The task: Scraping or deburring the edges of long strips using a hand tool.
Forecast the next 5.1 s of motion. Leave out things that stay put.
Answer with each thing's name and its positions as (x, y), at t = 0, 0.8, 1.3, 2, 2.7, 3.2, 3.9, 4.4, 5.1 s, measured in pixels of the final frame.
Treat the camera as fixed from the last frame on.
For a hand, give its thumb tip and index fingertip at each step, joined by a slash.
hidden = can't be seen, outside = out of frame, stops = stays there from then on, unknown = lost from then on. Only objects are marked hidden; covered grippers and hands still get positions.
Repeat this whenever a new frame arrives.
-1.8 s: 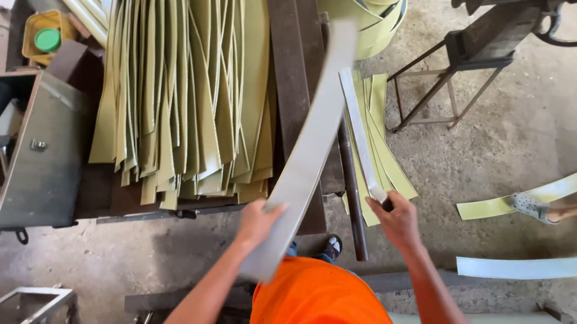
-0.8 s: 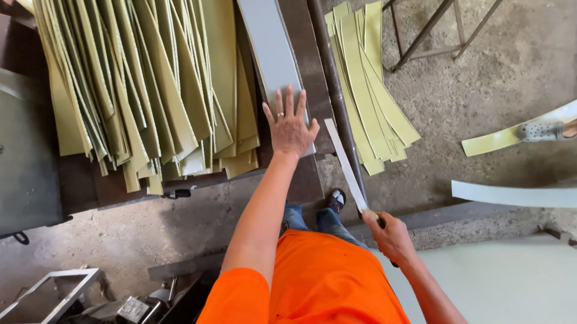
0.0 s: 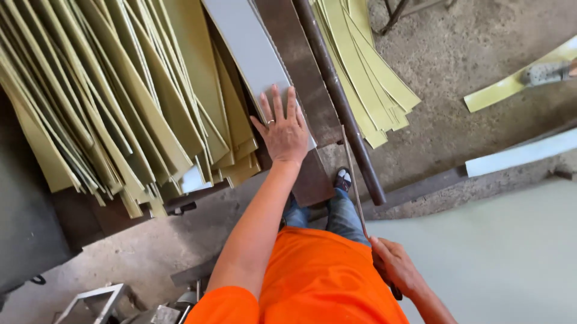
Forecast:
long curved grey metal strip: (250, 45) (248, 39) (252, 44) (248, 46) (243, 39) (246, 44) (246, 33) (241, 27) (253, 52)
long flat metal hand tool with black handle: (359, 205) (374, 215) (360, 213) (341, 189) (340, 165) (378, 117) (385, 85) (326, 127) (366, 121)
left hand: (300, 107)/(292, 84) (305, 111)/(297, 90) (304, 111)/(297, 89) (299, 113)/(292, 92) (295, 115)/(284, 92) (295, 111)/(283, 90) (285, 89)/(274, 69) (286, 94)/(273, 72) (280, 92)/(268, 74)
right hand: (375, 237)/(382, 259) (398, 241)/(413, 264) (370, 236)/(378, 249) (356, 220)/(365, 238) (353, 188)/(359, 208) (373, 168)/(370, 192) (372, 134)/(371, 158) (337, 163)/(347, 177) (367, 144)/(371, 166)

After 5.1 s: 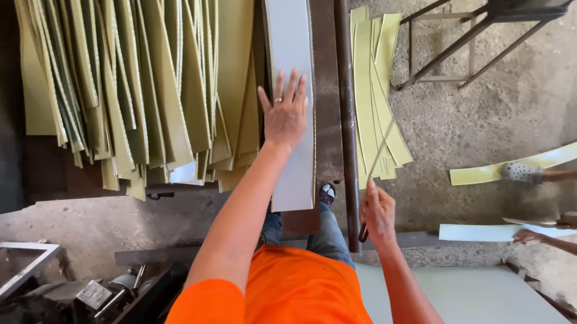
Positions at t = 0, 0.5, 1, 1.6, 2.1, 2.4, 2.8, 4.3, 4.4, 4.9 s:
long curved grey metal strip: (291, 54) (302, 42) outside (327, 66) (321, 90) (323, 101) (324, 112) (329, 108) (334, 113) (338, 116)
long flat metal hand tool with black handle: (376, 162) (382, 164) (365, 137) (392, 221) (392, 239) (394, 242) (411, 277) (358, 196) (393, 216) (352, 181)
left hand: (303, 104)/(298, 81) (311, 106)/(310, 81) (333, 124)/(328, 97) (346, 208)/(349, 145) (345, 220)/(341, 156) (340, 220)/(339, 158) (341, 221)/(341, 157) (337, 189)/(339, 116) (338, 192)/(337, 119) (343, 190)/(344, 116)
right hand: (369, 184)/(365, 205) (367, 191)/(356, 214) (338, 186)/(352, 196) (371, 267)/(380, 279) (393, 285)/(379, 286) (387, 288)/(377, 299) (399, 297)/(385, 307) (362, 242)/(362, 258) (384, 233)/(377, 256) (379, 216)/(371, 225)

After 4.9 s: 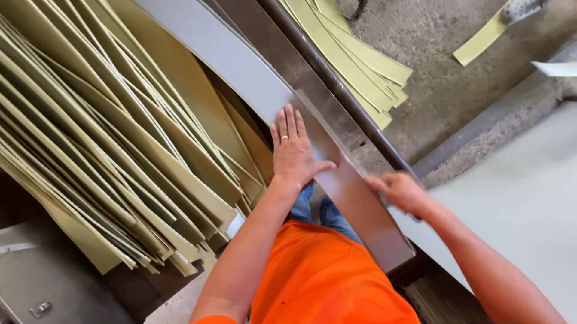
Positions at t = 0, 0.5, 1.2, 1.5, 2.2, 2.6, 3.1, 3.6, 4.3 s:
long curved grey metal strip: (287, 112) (291, 113) (297, 128) (295, 124) (345, 197) (352, 202) (347, 195) (343, 195) (342, 193)
long flat metal hand tool with black handle: (344, 151) (362, 123) (400, 87) (348, 133) (430, 228) (432, 198) (359, 183) (356, 158) (380, 178)
left hand: (334, 166)/(291, 109) (327, 162)/(293, 105) (316, 140)/(265, 79) (314, 144)/(266, 82) (342, 184)/(299, 131) (344, 192)/(305, 133) (344, 191)/(306, 132) (342, 192)/(309, 132) (338, 197)/(303, 139)
right hand: (386, 165)/(386, 176) (377, 163)/(390, 178) (395, 126)/(396, 153) (356, 178)/(380, 190) (415, 273)/(436, 288) (436, 221)/(436, 240) (394, 208)/(403, 217) (379, 205)/(392, 216) (397, 200)/(404, 218)

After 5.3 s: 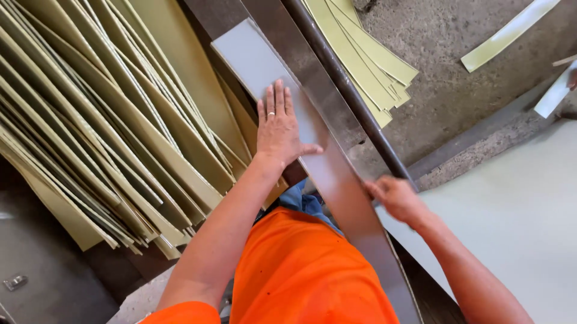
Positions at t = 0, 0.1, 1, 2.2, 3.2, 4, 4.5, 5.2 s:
long curved grey metal strip: (335, 176) (332, 180) (327, 167) (328, 168) (327, 169) (335, 176) (343, 173) (258, 66)
long flat metal hand tool with black handle: (347, 153) (343, 141) (335, 134) (367, 80) (350, 72) (402, 126) (411, 169) (357, 155)
left hand: (321, 156)/(282, 89) (319, 157)/(281, 91) (320, 152)/(282, 86) (298, 118)/(256, 46) (299, 121)/(256, 48) (299, 117)/(257, 42) (325, 182)/(306, 182) (313, 137)/(308, 146)
right hand: (388, 174)/(385, 178) (372, 180)/(391, 190) (362, 171)/(381, 183) (370, 123)/(375, 146) (350, 103)/(359, 127) (393, 190)/(419, 200) (395, 231)/(417, 240) (376, 213)/(384, 218)

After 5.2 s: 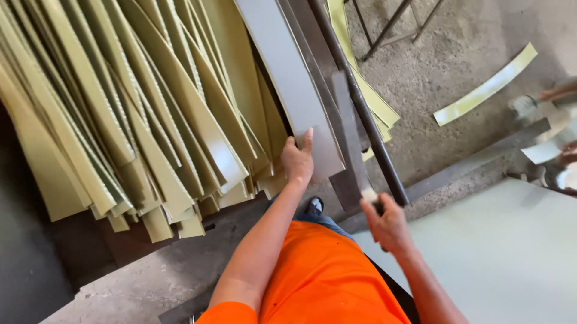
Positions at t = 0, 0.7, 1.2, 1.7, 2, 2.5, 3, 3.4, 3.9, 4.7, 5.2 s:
long curved grey metal strip: (279, 59) (285, 83) (284, 77) (285, 74) (283, 71) (282, 69) (286, 71) (293, 75) (289, 75) (292, 74) (285, 97)
long flat metal hand tool with black handle: (353, 148) (350, 179) (348, 167) (403, 144) (351, 176) (365, 150) (375, 159) (361, 128) (349, 120) (370, 146) (344, 184)
left hand: (313, 131)/(303, 142) (311, 129)/(294, 142) (310, 127)/(295, 139) (311, 128)/(297, 138) (311, 128)/(298, 141) (311, 129)/(297, 139) (317, 150)/(305, 160) (324, 147)/(292, 105) (323, 153)/(295, 108) (324, 153)/(299, 106) (317, 183)/(293, 137)
right hand: (364, 201)/(369, 208) (364, 224)/(376, 233) (357, 213)/(371, 221) (381, 212)/(387, 226) (364, 218)/(377, 227) (365, 208)/(379, 220) (373, 194)/(379, 199) (372, 188)/(373, 191) (363, 177)/(377, 187) (375, 203)/(385, 211) (360, 228)/(372, 238)

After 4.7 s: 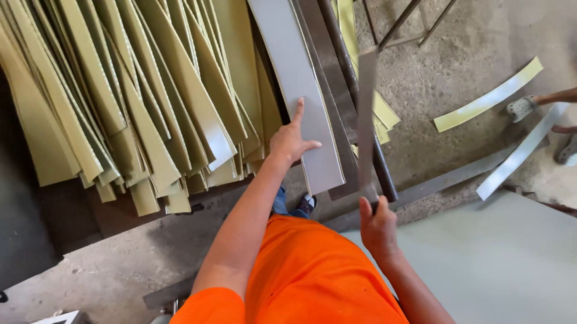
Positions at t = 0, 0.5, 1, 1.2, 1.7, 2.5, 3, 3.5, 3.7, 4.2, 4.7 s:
long curved grey metal strip: (293, 65) (285, 86) (274, 60) (274, 57) (280, 63) (287, 101) (289, 101) (289, 98) (288, 96) (292, 97) (295, 112)
long flat metal hand tool with black handle: (365, 144) (337, 180) (379, 111) (332, 115) (333, 130) (355, 181) (319, 127) (346, 110) (337, 129) (323, 108) (319, 108)
left hand: (319, 148)/(298, 98) (309, 176)/(288, 128) (303, 125)/(280, 53) (303, 123)/(280, 51) (301, 123)/(280, 50) (300, 124)/(278, 53) (299, 128)/(274, 56) (299, 127)/(275, 56) (296, 127)/(274, 56) (294, 113)/(276, 41) (291, 103)/(266, 32)
right hand: (365, 201)/(374, 210) (348, 225)/(359, 237) (354, 181)/(361, 197) (339, 161)/(349, 176) (332, 177)/(346, 190) (346, 220)/(360, 235) (333, 169)/(347, 181) (338, 158)/(351, 175) (340, 172)/(352, 186) (327, 161)/(340, 173) (332, 142)/(346, 155)

